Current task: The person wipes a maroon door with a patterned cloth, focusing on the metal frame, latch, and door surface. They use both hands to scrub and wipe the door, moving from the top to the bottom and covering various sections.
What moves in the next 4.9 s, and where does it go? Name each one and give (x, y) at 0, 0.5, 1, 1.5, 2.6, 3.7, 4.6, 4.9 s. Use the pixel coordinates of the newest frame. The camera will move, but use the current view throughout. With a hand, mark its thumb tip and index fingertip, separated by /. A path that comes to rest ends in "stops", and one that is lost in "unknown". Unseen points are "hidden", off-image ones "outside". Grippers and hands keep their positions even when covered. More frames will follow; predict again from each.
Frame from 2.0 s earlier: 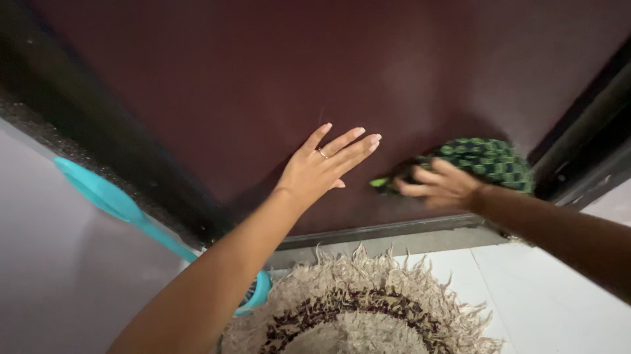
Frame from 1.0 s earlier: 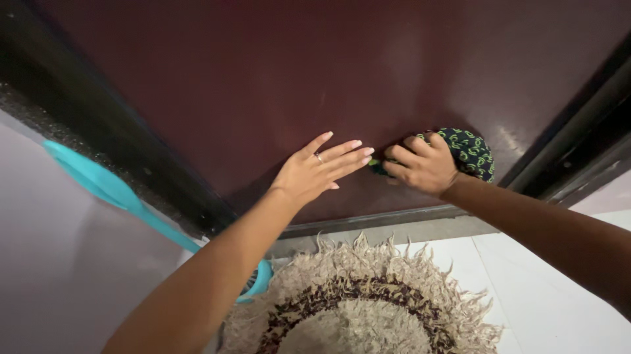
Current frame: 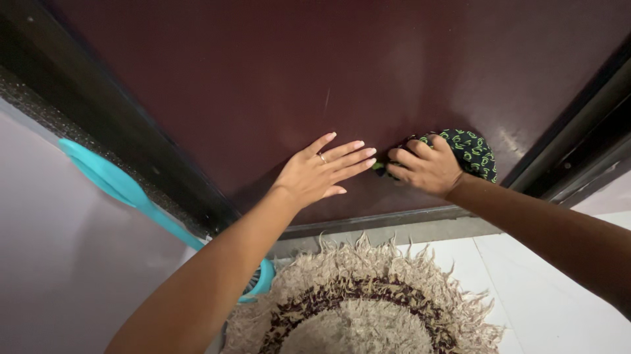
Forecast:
dark cloth with green pattern: (446, 154) (462, 161) (443, 153) (494, 109) (429, 117) (529, 99) outside (537, 111)
left hand: (344, 192)/(374, 160) (341, 190)/(371, 160) (348, 190)/(367, 153) (342, 193)/(365, 164) (322, 129)/(317, 85) (394, 90)/(407, 41) (397, 85)/(412, 38) (392, 106)/(416, 68)
right hand: (397, 176)/(391, 165) (419, 181)/(399, 177) (408, 183)/(402, 177) (447, 116)/(430, 112) (371, 139)/(361, 131) (456, 113)/(445, 109) outside (488, 115)/(481, 112)

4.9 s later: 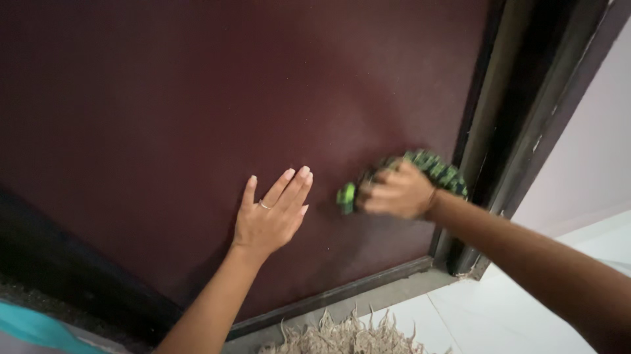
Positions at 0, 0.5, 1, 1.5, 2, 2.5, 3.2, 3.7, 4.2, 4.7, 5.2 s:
dark cloth with green pattern: (406, 179) (419, 177) (383, 179) (340, 154) (350, 178) (337, 166) (346, 174) (360, 134) (378, 91) (313, 137) (261, 111)
left hand: (304, 203)/(309, 174) (307, 203)/(309, 174) (291, 192)/(293, 164) (276, 182)/(269, 150) (269, 181)/(259, 147) (270, 183)/(257, 144) (272, 181)/(258, 144) (268, 180)/(258, 145) (265, 177)/(257, 143) (300, 199)/(267, 151) (281, 127)/(288, 117)
right hand: (377, 190)/(371, 190) (384, 176)/(380, 175) (342, 198)/(337, 201) (300, 165)/(295, 160) (309, 212)/(297, 198) (302, 197)/(291, 193) (307, 209)/(301, 205) (306, 125)/(309, 124) (374, 14)/(387, 16) (273, 122)/(278, 98) (308, 121)/(261, 59)

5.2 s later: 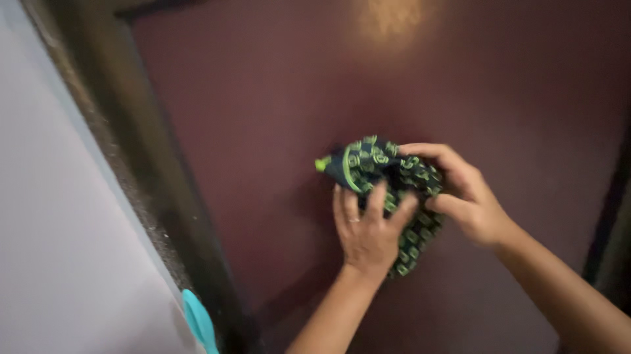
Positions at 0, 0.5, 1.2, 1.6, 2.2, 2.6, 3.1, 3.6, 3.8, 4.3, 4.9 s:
dark cloth with green pattern: (390, 189) (342, 191) (287, 170) (283, 195) (392, 165) (214, 166) (326, 172) (288, 225) (257, 176) (268, 207) (223, 193)
left hand: (401, 201)/(409, 195) (361, 206)/(330, 169) (292, 171)/(275, 156) (313, 202)/(277, 183) (409, 189)/(391, 156) (233, 166)/(208, 160) (333, 183)/(306, 158) (299, 228)/(282, 222) (274, 192)/(245, 176) (261, 213)/(246, 205) (230, 202)/(216, 190)
right hand: (435, 205)/(404, 154) (399, 164)/(420, 121) (402, 167)/(423, 127) (401, 163)/(422, 122) (411, 170)/(419, 138) (407, 171)/(415, 138) (413, 173)/(416, 142) (403, 172)/(409, 141) (404, 179)/(408, 145) (408, 175)/(413, 144) (407, 173)/(413, 141)

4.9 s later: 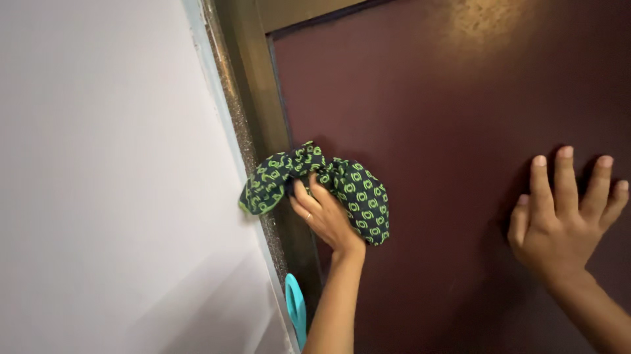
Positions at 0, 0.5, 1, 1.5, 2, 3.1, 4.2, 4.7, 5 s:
dark cloth with green pattern: (319, 185) (360, 176) (351, 158) (356, 161) (442, 196) (486, 219) (470, 251) (449, 208) (462, 230)
left hand: (323, 194)/(314, 181) (369, 194)/(355, 177) (367, 179)/(353, 157) (378, 172)/(352, 158) (453, 210)/(435, 182) (490, 246)/(510, 245) (467, 238)/(469, 190) (450, 177)/(428, 175) (417, 162)/(457, 178)
right hand: (528, 195)/(544, 159) (536, 193)/(549, 158) (538, 194)/(551, 155) (542, 191)/(553, 152) (538, 196)/(552, 162) (529, 219)/(546, 134) (475, 265)/(472, 209) (450, 240)/(489, 186) (481, 229)/(473, 192)

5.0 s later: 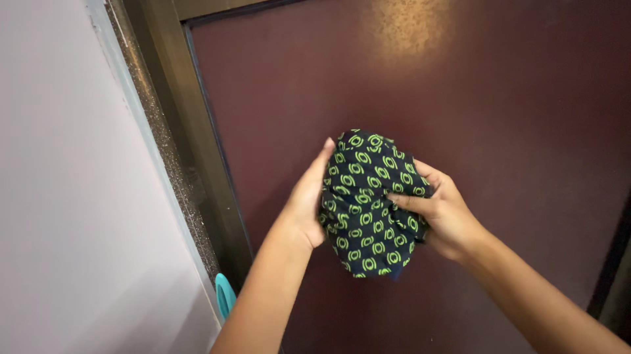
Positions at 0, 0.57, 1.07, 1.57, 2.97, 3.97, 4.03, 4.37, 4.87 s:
dark cloth with green pattern: (373, 202) (379, 196) (412, 142) (330, 140) (510, 123) (549, 155) (531, 175) outside outside
left hand: (331, 142)/(367, 156) (342, 160)/(386, 171) (432, 172)/(406, 122) (345, 151)/(353, 117) (382, 212)/(344, 143) (436, 231)/(422, 142) (436, 231)/(426, 142) (432, 233)/(424, 148) (493, 218)/(501, 145)
right hand: (388, 199)/(381, 168) (390, 179)/(382, 170) (413, 147)/(443, 125) (392, 146)/(392, 124) (470, 156)/(494, 145) (531, 155)/(537, 128) (516, 165)/(514, 142) outside outside

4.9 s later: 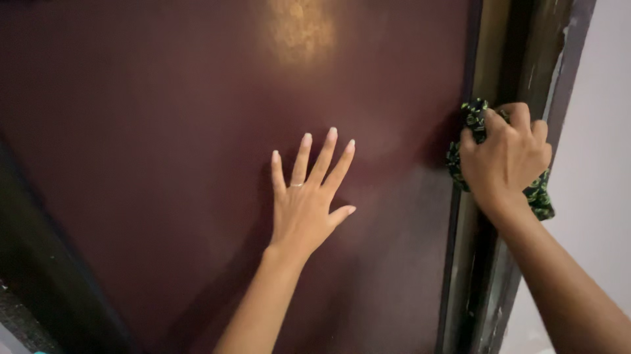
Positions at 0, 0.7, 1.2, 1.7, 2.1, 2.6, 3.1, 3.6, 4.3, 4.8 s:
dark cloth with green pattern: (493, 157) (504, 185) (503, 183) (480, 149) (330, 255) (347, 236) (339, 240) (357, 175) (371, 221) (409, 204)
left hand: (354, 212)/(350, 145) (356, 216)/(356, 148) (356, 218)/(356, 150) (345, 208)/(355, 154) (262, 189)/(261, 165) (267, 203)/(272, 180) (283, 235)/(291, 208) (286, 239)/(283, 210) (290, 237)/(289, 208) (327, 274)/(334, 245)
right hand: (475, 134)/(485, 120) (468, 160)/(480, 152) (468, 161)/(480, 150) (468, 131)/(484, 122) (292, 278)/(288, 269) (309, 254)/(305, 251) (309, 266)/(307, 260) (329, 181)/(325, 170) (343, 253)/(315, 247) (389, 223)/(393, 200)

